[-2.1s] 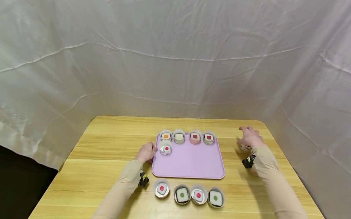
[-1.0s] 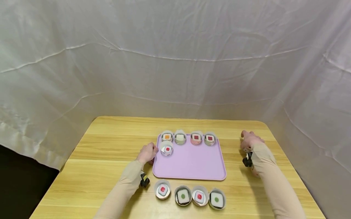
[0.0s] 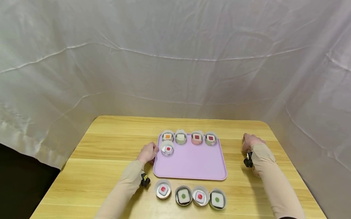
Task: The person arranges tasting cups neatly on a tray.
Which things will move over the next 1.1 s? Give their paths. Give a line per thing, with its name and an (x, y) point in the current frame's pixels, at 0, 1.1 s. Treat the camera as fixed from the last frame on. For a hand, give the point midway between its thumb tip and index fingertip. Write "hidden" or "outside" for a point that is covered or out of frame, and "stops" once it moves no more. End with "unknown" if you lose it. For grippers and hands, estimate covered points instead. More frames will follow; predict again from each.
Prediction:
paper cup with red fish sushi: (245, 143) (243, 135)
right hand: (246, 148) (243, 136)

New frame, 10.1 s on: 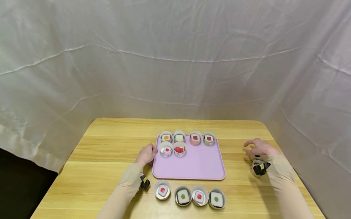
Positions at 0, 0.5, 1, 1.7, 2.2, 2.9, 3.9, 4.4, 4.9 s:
paper cup with black-centered sushi: hidden hidden hidden hidden hidden (252, 147) (244, 141) (236, 138) (225, 137)
right hand: (247, 151) (250, 156) (252, 156) (252, 156) (251, 156) (250, 152) (242, 146) (234, 143) (225, 142)

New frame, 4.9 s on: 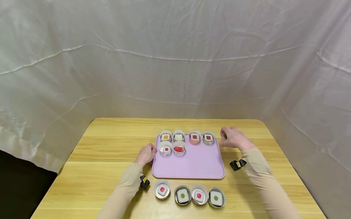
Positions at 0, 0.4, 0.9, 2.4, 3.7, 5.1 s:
paper cup with black-centered sushi: (225, 136) (216, 137) (207, 138) (194, 146) stops
right hand: (224, 141) (215, 143) (206, 144) (195, 147) stops

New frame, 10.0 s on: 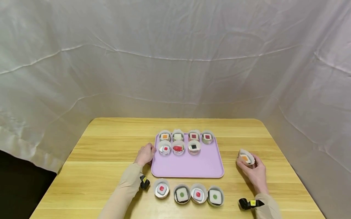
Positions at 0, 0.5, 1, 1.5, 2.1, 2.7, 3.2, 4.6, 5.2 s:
paper cup with orange-centered sushi: (246, 158) (236, 152) (228, 149) (220, 149) (214, 148) (212, 149) stops
right hand: (244, 158) (235, 151) (227, 149) (219, 149) (213, 148) (211, 148) (213, 149) (215, 148) (220, 149)

